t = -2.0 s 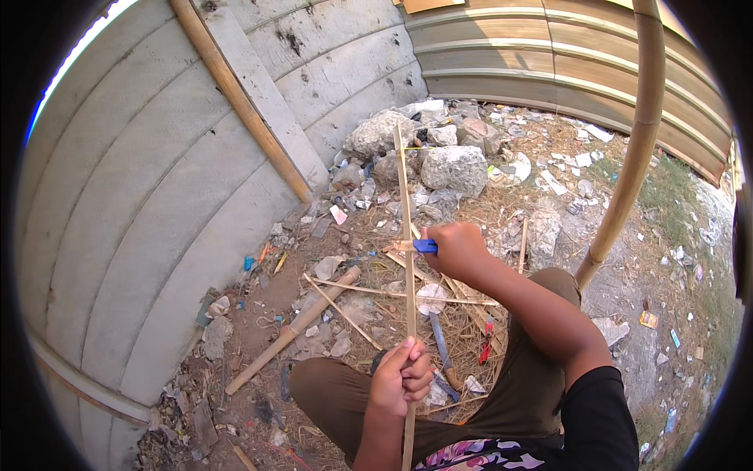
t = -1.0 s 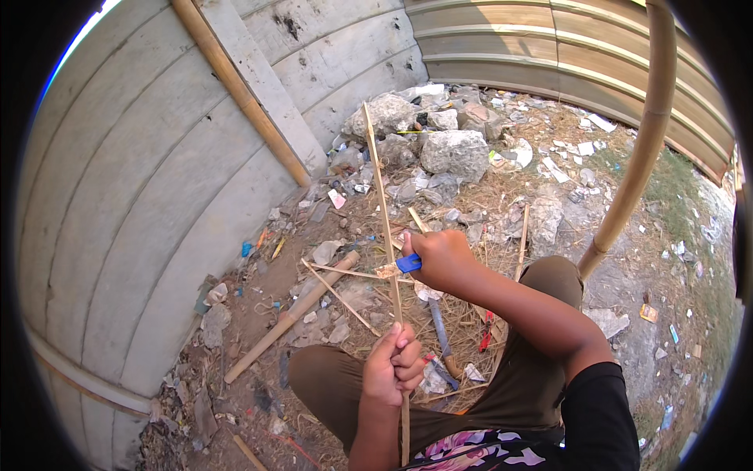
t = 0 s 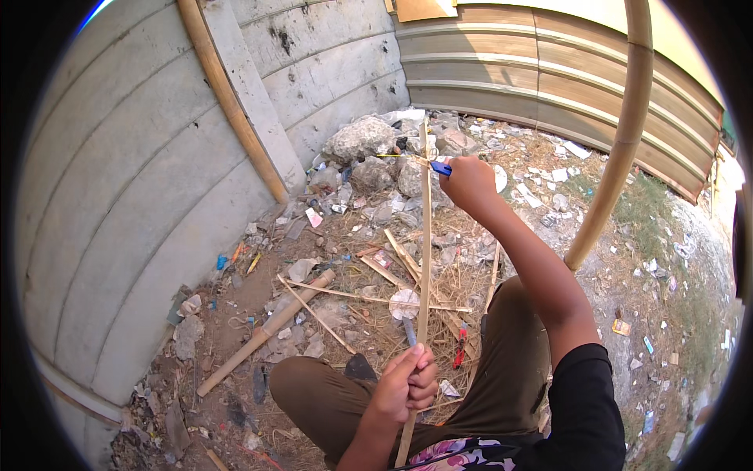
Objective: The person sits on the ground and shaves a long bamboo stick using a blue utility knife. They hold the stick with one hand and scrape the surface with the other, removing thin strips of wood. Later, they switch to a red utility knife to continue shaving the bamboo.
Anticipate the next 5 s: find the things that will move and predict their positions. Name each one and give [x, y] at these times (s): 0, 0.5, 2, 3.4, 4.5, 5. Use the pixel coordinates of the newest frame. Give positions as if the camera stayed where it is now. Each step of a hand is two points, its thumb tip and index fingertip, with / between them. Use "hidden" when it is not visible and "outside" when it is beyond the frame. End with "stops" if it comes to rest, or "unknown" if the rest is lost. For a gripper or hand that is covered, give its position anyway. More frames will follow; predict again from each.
long flat bamboo strip: [426, 278] [419, 278] [407, 245] [427, 244] [464, 246] [478, 245]
blue utility knife: [441, 168] [469, 200] [432, 290] [448, 309] [487, 178] [492, 99]
left hand: [417, 345]/[420, 366] [411, 360]/[417, 361] [406, 361]/[417, 388] [421, 353]/[427, 381] [438, 360]/[440, 389] [449, 367]/[447, 396]
right hand: [447, 171]/[453, 175] [454, 199]/[462, 221] [429, 258]/[442, 271] [442, 274]/[460, 289] [476, 168]/[486, 192] [487, 97]/[497, 114]

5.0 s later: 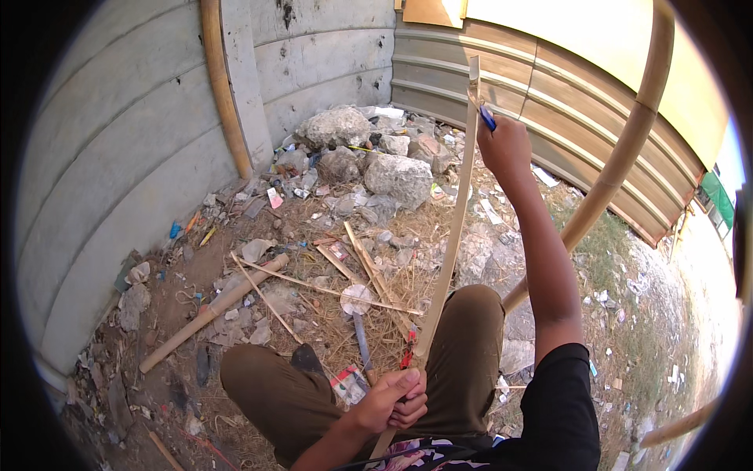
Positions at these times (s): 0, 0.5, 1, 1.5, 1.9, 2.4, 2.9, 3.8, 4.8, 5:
long flat bamboo strip: [451, 254] [418, 248] [411, 246] [446, 254] [415, 245] [411, 247] [431, 253] [400, 249] [360, 244] [396, 242]
blue utility knife: [488, 119] [422, 331] [419, 332] [478, 179] [423, 340] [437, 226] [457, 206] [432, 120] [381, 297] [412, 202]
left hand: [411, 369]/[407, 397] [391, 356]/[394, 386] [385, 357]/[390, 388] [407, 366]/[407, 395] [388, 357]/[394, 386] [390, 358]/[395, 387] [399, 363]/[400, 392] [382, 352]/[386, 380] [352, 347]/[359, 380] [373, 357]/[376, 390]
right hand: [485, 116]/[489, 133] [416, 303]/[427, 314] [420, 295]/[428, 313] [467, 172]/[467, 197] [419, 308]/[432, 327] [435, 206]/[444, 226] [452, 193]/[457, 214] [418, 121]/[438, 128] [380, 259]/[393, 279] [403, 188]/[410, 215]

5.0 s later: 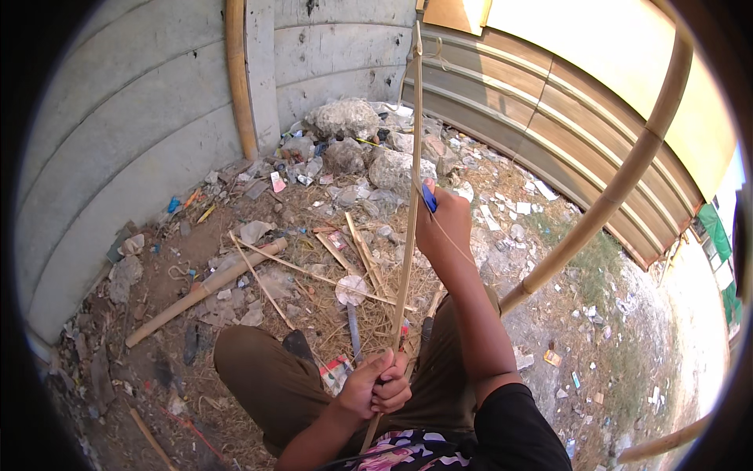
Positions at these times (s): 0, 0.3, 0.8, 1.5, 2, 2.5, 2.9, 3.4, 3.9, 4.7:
long flat bamboo strip: [411, 235] [413, 224] [455, 236] [454, 237] [454, 237] [427, 237] [414, 237] [423, 245] [415, 242] [434, 256]
blue utility knife: [428, 199] [428, 244] [493, 149] [427, 271] [492, 115] [427, 321] [429, 265] [458, 155] [424, 296] [447, 288]
left hand: [378, 345]/[377, 379] [378, 347]/[377, 380] [402, 355]/[397, 386] unknown
right hand: [422, 185]/[424, 212] [426, 210]/[434, 233] [475, 147]/[479, 173] [429, 236]/[441, 258] [487, 115]/[491, 138] [427, 287]/[441, 303] [435, 233]/[448, 254] [460, 154]/[466, 163] [428, 267]/[441, 286] [455, 259]/[465, 279]

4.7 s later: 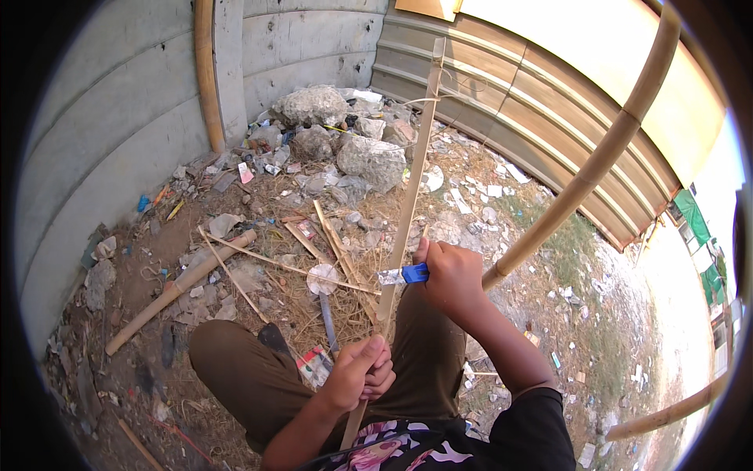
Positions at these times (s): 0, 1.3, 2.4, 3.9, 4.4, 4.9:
long flat bamboo strip: [400, 240] [431, 237] [396, 221] [424, 220] [395, 222] [405, 227]
blue utility knife: [415, 273] [450, 229] [396, 289] [465, 117] [404, 252] [450, 105]
left hand: [374, 335]/[376, 366] [386, 347]/[386, 378] [365, 341]/[370, 372] [378, 343]/[379, 373] [367, 339]/[372, 370] [373, 342]/[375, 372]
right hand: [423, 243]/[434, 263] [451, 217]/[457, 242] [395, 263]/[404, 283] [463, 120]/[468, 140] [421, 215]/[435, 238] [458, 105]/[461, 115]

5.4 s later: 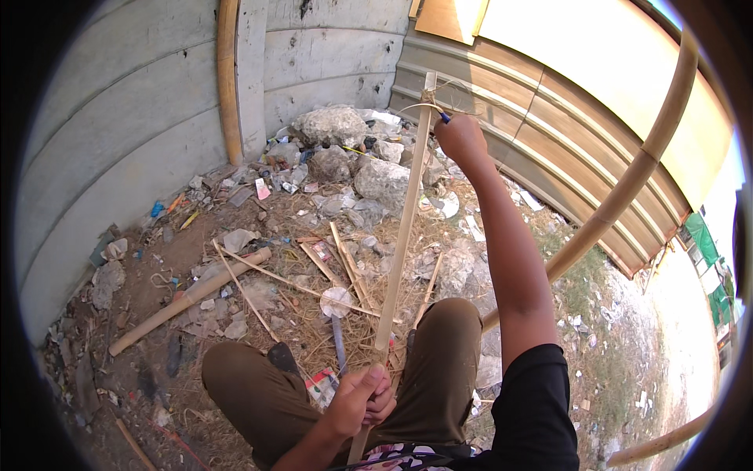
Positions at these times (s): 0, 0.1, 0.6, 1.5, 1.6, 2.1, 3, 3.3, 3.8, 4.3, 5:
long flat bamboo strip: [400, 257] [398, 260] [406, 244] [424, 250] [359, 253] [292, 275] [293, 281] [292, 289] [261, 274] [283, 239] [291, 266]
blue utility knife: [445, 118] [445, 136] [403, 338] [442, 235] [403, 278] [370, 345] stops
machete with dark blade: [340, 350] [340, 350] [340, 350] [340, 350] [339, 348] [338, 346] [345, 332] [372, 307] [400, 294] [384, 270] [349, 350]
left hand: [375, 365]/[378, 394] [372, 364]/[375, 393] [368, 369]/[367, 403] [372, 382]/[374, 415] [335, 362]/[355, 394] [285, 302]/[309, 319] [292, 292]/[311, 302] [292, 290]/[305, 294] [243, 225]/[298, 261] [284, 223]/[294, 236] [300, 249]/[293, 252]
right hand: [439, 129]/[445, 141] [425, 142]/[448, 148] [394, 307]/[402, 322] [430, 239]/[439, 251] [407, 286]/[416, 288] [339, 384]/[341, 379] [352, 344]/[356, 345] [383, 315]/[384, 304] [408, 294]/[409, 290] [379, 295]/[382, 302] [348, 369]/[357, 373]

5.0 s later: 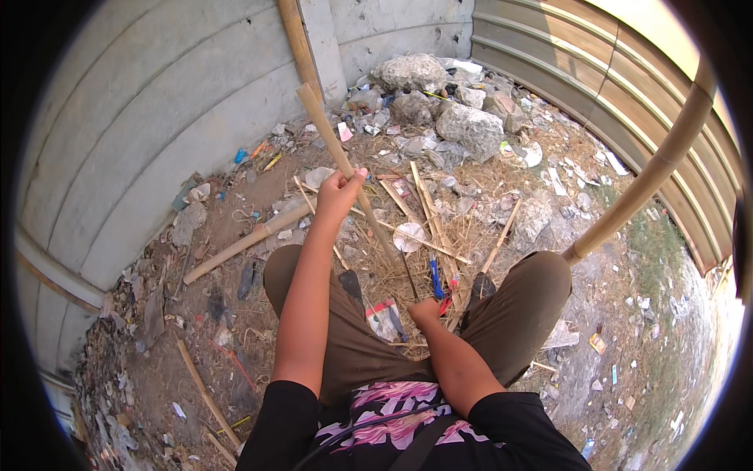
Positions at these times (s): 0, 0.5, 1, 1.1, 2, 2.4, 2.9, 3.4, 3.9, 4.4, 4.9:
long flat bamboo strip: [356, 188] [346, 189] [344, 186] [345, 187] [337, 193] [338, 192] [327, 197] [322, 201] [319, 207] [312, 211] [318, 207]
machete with dark blade: [412, 283] [411, 300] [410, 289] [403, 260] [428, 251] [398, 271] [397, 280] [394, 319] [400, 278] [407, 258] [394, 316]
left hand: [364, 172]/[360, 176] [344, 145]/[339, 175] [341, 142]/[330, 171] [342, 138]/[334, 170] [301, 147]/[321, 183] [304, 133]/[318, 168] [289, 140]/[306, 171] [282, 143]/[298, 174] [272, 151]/[291, 181] [265, 155]/[284, 185] [275, 147]/[290, 177]
right hand: [409, 303]/[417, 309] [408, 306]/[415, 308] [414, 309]/[419, 313] [406, 292]/[412, 296] [406, 291]/[402, 305] [397, 300]/[401, 305] [396, 312]/[399, 320] [403, 328]/[410, 333] [396, 311]/[401, 316] [395, 299]/[397, 302] [402, 320]/[408, 326]

